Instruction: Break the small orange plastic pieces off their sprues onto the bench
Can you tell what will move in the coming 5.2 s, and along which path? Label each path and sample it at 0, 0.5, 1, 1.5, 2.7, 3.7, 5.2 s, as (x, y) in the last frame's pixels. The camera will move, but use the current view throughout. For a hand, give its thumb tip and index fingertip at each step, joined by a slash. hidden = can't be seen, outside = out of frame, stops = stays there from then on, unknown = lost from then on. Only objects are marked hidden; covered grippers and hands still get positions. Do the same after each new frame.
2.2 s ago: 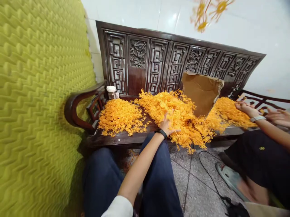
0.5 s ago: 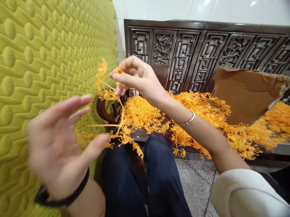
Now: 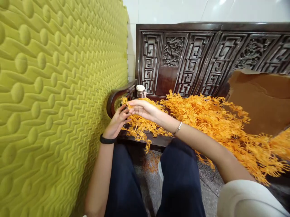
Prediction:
orange plastic branched sprue: (138, 125) (147, 157) (150, 148) (144, 147) (143, 151) (143, 150) (146, 159)
left hand: (127, 114)/(127, 107) (146, 141)/(150, 130) (138, 124)/(144, 125) (141, 127)/(140, 125) (147, 128)/(146, 130) (144, 129)/(144, 128) (147, 136)/(147, 135)
right hand: (130, 105)/(129, 104) (145, 135)/(133, 131) (135, 124)/(131, 121) (151, 117)/(149, 117) (145, 124)/(148, 124) (147, 128)/(148, 127) (153, 128)/(153, 128)

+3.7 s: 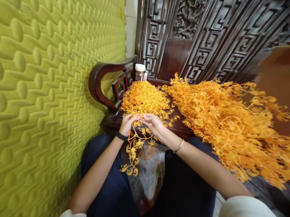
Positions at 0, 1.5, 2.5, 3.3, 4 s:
orange plastic branched sprue: (136, 143) (139, 155) (117, 140) (107, 144) (120, 141)
left hand: (139, 118)/(140, 116) (142, 127)/(143, 126) unknown
right hand: (143, 117)/(144, 116) (151, 118)/(151, 118) (130, 127)/(131, 127) (145, 132)/(146, 129) (147, 130)/(146, 126)

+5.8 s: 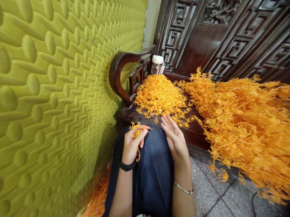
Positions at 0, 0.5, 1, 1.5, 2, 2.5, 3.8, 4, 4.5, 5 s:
orange plastic branched sprue: (136, 136) (137, 136) (137, 137) (137, 136) (140, 136) (142, 138) (139, 143) (138, 143) (136, 144) (141, 142)
left hand: (146, 130)/(149, 129) (146, 131)/(149, 129) (147, 130)/(149, 129) (146, 129)/(149, 128) (151, 136)/(153, 136) (155, 138)/(159, 136) (142, 127)/(146, 129) (141, 127)/(147, 130) (142, 134)/(148, 132) (145, 139)/(144, 131)
right hand: (165, 127)/(168, 115) (166, 127)/(164, 124) (165, 117)/(153, 123) (162, 116)/(157, 113) (152, 133)/(149, 123) (161, 130)/(161, 131) (162, 127)/(166, 115) (155, 131)/(151, 126) (150, 134)/(148, 132) (163, 128)/(165, 124)

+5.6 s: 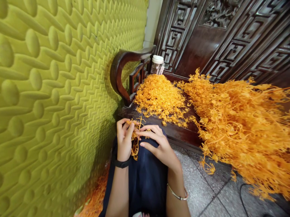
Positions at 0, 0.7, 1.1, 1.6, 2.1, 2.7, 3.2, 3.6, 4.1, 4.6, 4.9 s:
orange plastic branched sprue: (135, 136) (136, 138) (143, 139) (142, 133) (143, 138) (137, 138) (136, 139) (137, 140) (143, 135) (142, 139) (146, 139)
small orange plastic flower piece: hidden hidden (152, 134) (157, 131) (176, 131) (163, 144) hidden hidden hidden hidden hidden
left hand: (134, 125)/(130, 122) (136, 125)/(136, 121) (144, 130)/(150, 130) (156, 138)/(159, 142) (151, 137)/(152, 145) (139, 129)/(144, 133) (139, 129)/(143, 134) (137, 129)/(145, 133) (148, 136)/(135, 112) (153, 140)/(143, 115) (157, 140)/(158, 132)
right hand: (142, 143)/(137, 136) (138, 155)/(136, 134) (148, 137)/(151, 136) (160, 130)/(164, 135) (182, 127)/(176, 135) (164, 144)/(162, 140) (164, 128)/(166, 116) (158, 132)/(157, 129) (155, 138)/(155, 136) (149, 136)/(147, 134) (162, 130)/(165, 130)

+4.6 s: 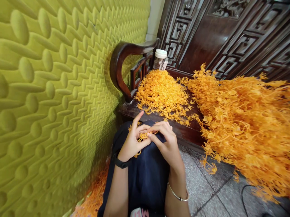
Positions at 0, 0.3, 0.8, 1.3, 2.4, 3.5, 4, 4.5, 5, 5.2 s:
orange plastic branched sprue: (142, 137) (147, 136) (146, 136) (147, 136) (135, 136) (142, 134) (142, 134) (146, 133) (146, 134) (147, 136)
left hand: (153, 137)/(144, 112) (158, 138)/(159, 129) (157, 134)/(157, 136) (159, 135)/(158, 142) (137, 121)/(140, 124) (150, 134)/(150, 120) (151, 132)/(153, 129) (158, 136)/(160, 139) (160, 140)/(161, 147) (162, 141)/(163, 148)
right hand: (150, 134)/(147, 132) (164, 128)/(167, 128) (158, 129)/(157, 126) (164, 127)/(165, 128) (165, 127)/(169, 111) (146, 134)/(142, 130) (155, 128)/(157, 123) (166, 128)/(169, 129) (173, 131)/(176, 133) (176, 131)/(178, 133)

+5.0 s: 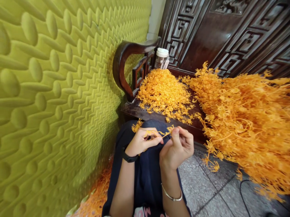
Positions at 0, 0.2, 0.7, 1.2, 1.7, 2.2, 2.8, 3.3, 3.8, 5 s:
orange plastic branched sprue: (149, 133) (150, 134) (149, 136) (138, 132) (137, 132) (134, 133) (140, 138) (146, 137) (156, 138) (129, 126)
small orange plastic flower piece: (171, 128) (174, 129) (185, 132) (149, 162) hidden hidden hidden hidden hidden hidden
left hand: (163, 138)/(164, 145) (165, 139)/(165, 146) (163, 142)/(162, 150) (146, 127)/(147, 135) (142, 125)/(145, 133) (136, 124)/(140, 128) (134, 134)/(133, 121) (115, 149)/(121, 159) (130, 182)/(147, 177) (119, 130)/(111, 111)
right hand: (176, 129)/(179, 131) (178, 129)/(181, 131) (203, 133)/(207, 139) (151, 156)/(150, 158) (156, 131)/(154, 125) (139, 146)/(140, 138) (146, 135)/(144, 139) (153, 134)/(150, 135) (164, 136)/(164, 139) (147, 148)/(134, 146)

